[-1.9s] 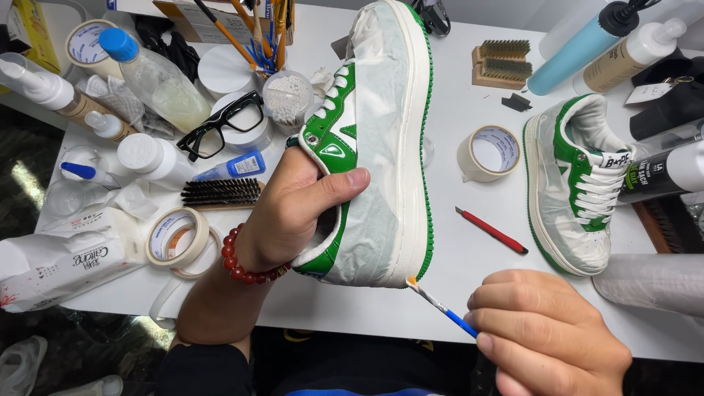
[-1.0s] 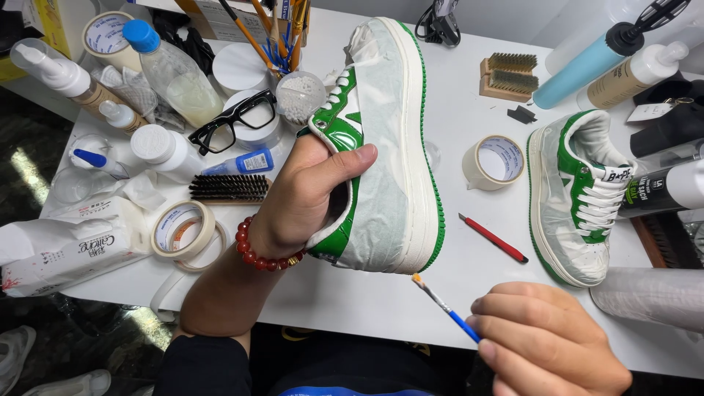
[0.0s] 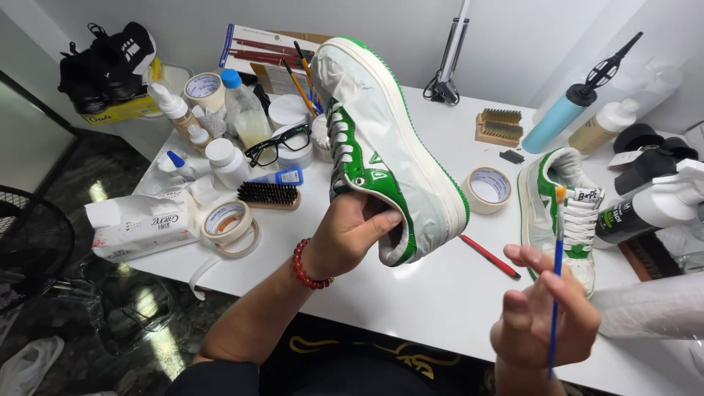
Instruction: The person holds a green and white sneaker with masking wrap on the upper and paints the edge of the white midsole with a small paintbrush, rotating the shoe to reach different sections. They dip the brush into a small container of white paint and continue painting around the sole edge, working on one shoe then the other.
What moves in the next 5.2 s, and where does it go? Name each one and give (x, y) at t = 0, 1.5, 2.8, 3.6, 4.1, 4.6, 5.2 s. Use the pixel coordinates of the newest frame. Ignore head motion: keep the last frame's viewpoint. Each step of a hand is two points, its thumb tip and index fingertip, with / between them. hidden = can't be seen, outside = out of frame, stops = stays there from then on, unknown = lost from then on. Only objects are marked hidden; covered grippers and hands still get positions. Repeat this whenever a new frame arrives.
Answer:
green and white sneaker with masking tape: (391, 152) (393, 173) (402, 159) (380, 126) (381, 135) (400, 154) (402, 163)
small blue paintbrush: (557, 280) (429, 155) (588, 139) (447, 161) (455, 158) (530, 179) (525, 202)
left hand: (393, 217)/(403, 207) (377, 145)/(400, 141) (371, 120)/(383, 136) (355, 120)/(362, 124) (360, 132)/(364, 137) (385, 145)/(391, 145) (387, 151)/(390, 157)
right hand: (517, 295)/(549, 276) (409, 225)/(416, 147) (574, 129)/(552, 142) (435, 162)/(437, 168) (447, 156)/(446, 162) (555, 168)/(532, 178) (550, 185)/(534, 186)

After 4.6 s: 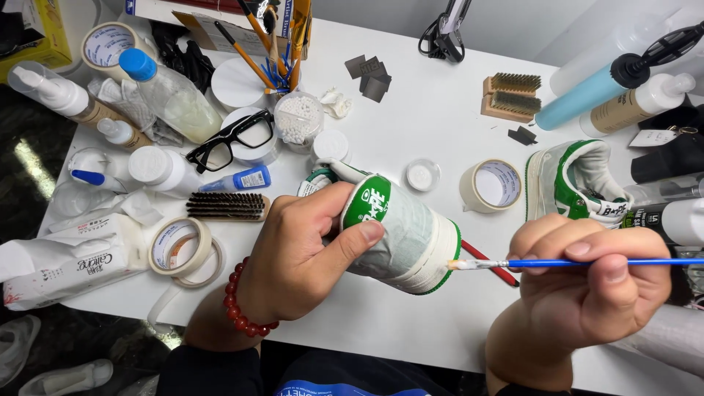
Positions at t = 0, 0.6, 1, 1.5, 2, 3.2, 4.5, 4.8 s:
green and white sneaker with masking tape: (396, 233) (400, 250) (409, 236) (421, 245) (351, 268) outside outside outside
small blue paintbrush: (583, 263) (585, 335) (527, 387) (619, 342) (668, 302) outside (525, 361) outside
left hand: (374, 226)/(381, 210) (377, 239)/(381, 230) (380, 240)/(384, 222) (390, 251)/(391, 232) (286, 259)/(315, 232) outside outside outside
right hand: (628, 262)/(584, 256) (633, 329)/(598, 303) (523, 368)/(529, 354) (598, 364)/(569, 330) outside/(676, 305) outside (530, 368)/(496, 374) (515, 390)/(485, 368)

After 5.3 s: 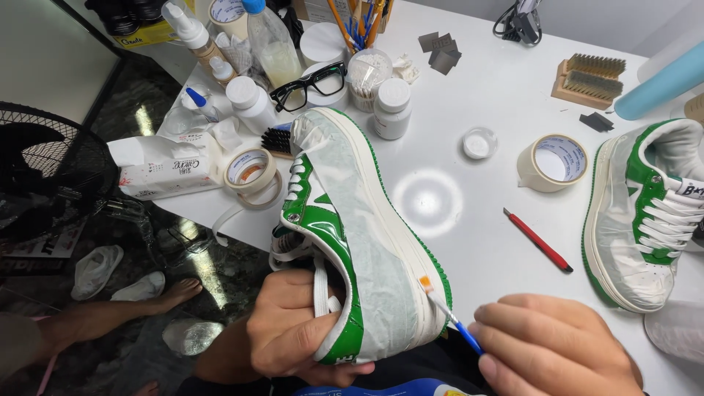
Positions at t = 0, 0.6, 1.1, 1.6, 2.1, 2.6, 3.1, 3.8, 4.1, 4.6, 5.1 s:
green and white sneaker with masking tape: (361, 240) (368, 250) (367, 250) (364, 247) (373, 242) (380, 245) (382, 234) (390, 232) (394, 233) (396, 239) (401, 244)
small blue paintbrush: (489, 361) (586, 340) (571, 347) (573, 356) (544, 348) (529, 383) (522, 388) (518, 380) (535, 364) (507, 386) (606, 324)
left hand: (372, 371)/(356, 315) (384, 375)/(368, 331) (376, 373)/(361, 336) (376, 377)/(362, 325) (386, 378)/(371, 325) (390, 380)/(375, 325) (400, 349)/(388, 307) (409, 318)/(395, 275) (415, 311)/(398, 266) (421, 302)/(403, 262) (417, 302)/(401, 265)
right hand: (470, 358)/(482, 341) (587, 359)/(556, 319) (551, 346)/(528, 314) (558, 377)/(553, 347) (549, 360)/(537, 319) outside/(552, 372) (515, 377)/(522, 352) (506, 372)/(520, 363) (526, 353)/(541, 348) (500, 378)/(508, 354) (671, 325)/(630, 297)

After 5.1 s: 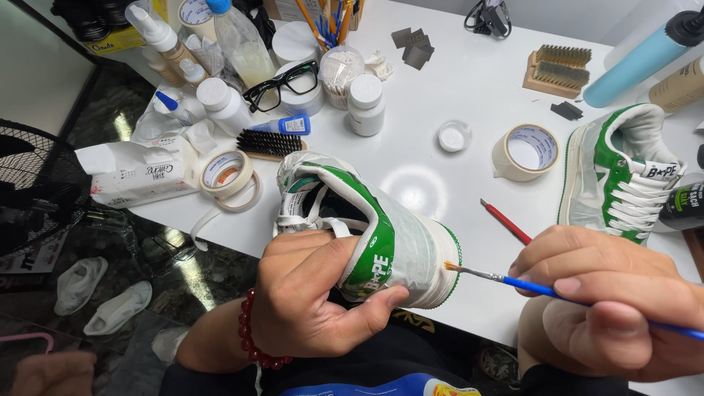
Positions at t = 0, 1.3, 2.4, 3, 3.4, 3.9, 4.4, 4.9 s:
green and white sneaker with masking tape: (377, 233) (386, 242) (375, 250) (385, 239) (381, 222) (377, 217) (373, 211) (371, 212)
small blue paintbrush: (577, 299) (582, 274) (593, 236) (563, 199) (558, 180) (574, 256) (501, 366) (512, 347)
left hand: (396, 289)/(378, 253) (386, 256)/(378, 229) (369, 270)/(359, 246) (348, 338)/(349, 286) (349, 340)/(346, 292) (356, 322)/(359, 277) (364, 292)/(355, 249) (371, 274)/(360, 232)
right hand: (638, 295)/(599, 270) (630, 281)/(604, 257) (595, 233)/(556, 241) (560, 204)/(526, 230) (538, 177)/(506, 194) (572, 270)/(531, 275) (511, 373)/(514, 353) (504, 333)/(505, 325)

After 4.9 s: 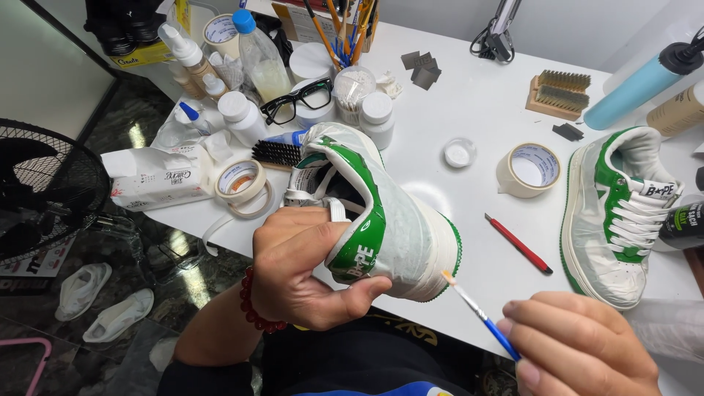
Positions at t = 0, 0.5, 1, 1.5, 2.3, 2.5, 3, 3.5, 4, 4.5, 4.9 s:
green and white sneaker with masking tape: (383, 220) (387, 224) (403, 221) (403, 219) (401, 92) (392, 67) (382, 55) (416, 87) (440, 112) (442, 125) (445, 128)
small blue paintbrush: (515, 355) (497, 352) (579, 309) (561, 330) (518, 118) (490, 127) (479, 130) (656, 170) (586, 205) (567, 211) (555, 244)
left hand: (381, 279)/(371, 238) (391, 264)/(380, 228) (408, 240)/(394, 216) (410, 224)/(395, 209) (346, 84)/(369, 66) (339, 77)/(357, 50) (337, 71)/(350, 43) (384, 95)/(398, 70) (420, 152)/(419, 109) (428, 169)/(420, 128) (429, 171)/(424, 130)
right hand: (507, 342)/(508, 334) (492, 338)/(505, 344) (524, 322)/(516, 293) (594, 344)/(570, 289) (507, 115)/(509, 123) (478, 126)/(482, 131) (466, 130)/(469, 133) (682, 151)/(647, 163) (596, 222)/(614, 198) (575, 227)/(586, 203) (570, 244)/(563, 218)

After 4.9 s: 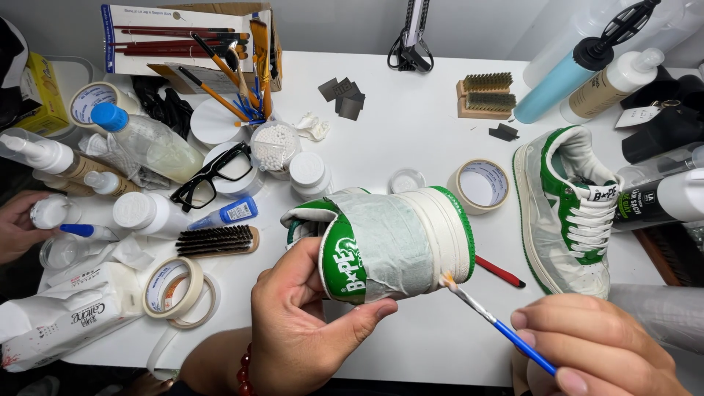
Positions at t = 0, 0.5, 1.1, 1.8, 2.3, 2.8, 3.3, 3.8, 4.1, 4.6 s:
green and white sneaker with masking tape: (389, 242) (402, 251) (409, 262) (407, 261) (409, 261) (410, 263) (406, 257) (403, 256) (399, 252) (404, 254)
small blue paintbrush: (541, 361) (558, 352) (567, 357) (547, 371) (514, 385) (520, 388) (513, 390) (522, 388) (505, 383) (543, 353)
left hand: (386, 305)/(366, 251) (396, 310)/(378, 256) (394, 314)/(388, 259) (393, 309)/(389, 251) (394, 302)/(394, 254) (393, 300)/(395, 254) (387, 289)/(389, 244) (385, 281)/(386, 235) (375, 266)/(379, 221) (376, 260)/(386, 223)
right hand: (555, 352)/(542, 332) (562, 369)/(577, 348) (576, 376)/(593, 358) (547, 362)/(553, 365) (499, 365)/(510, 348) (516, 383)/(522, 358) (506, 379)/(514, 355) (525, 371)/(524, 354) (498, 366)/(503, 362) outside/(555, 343)

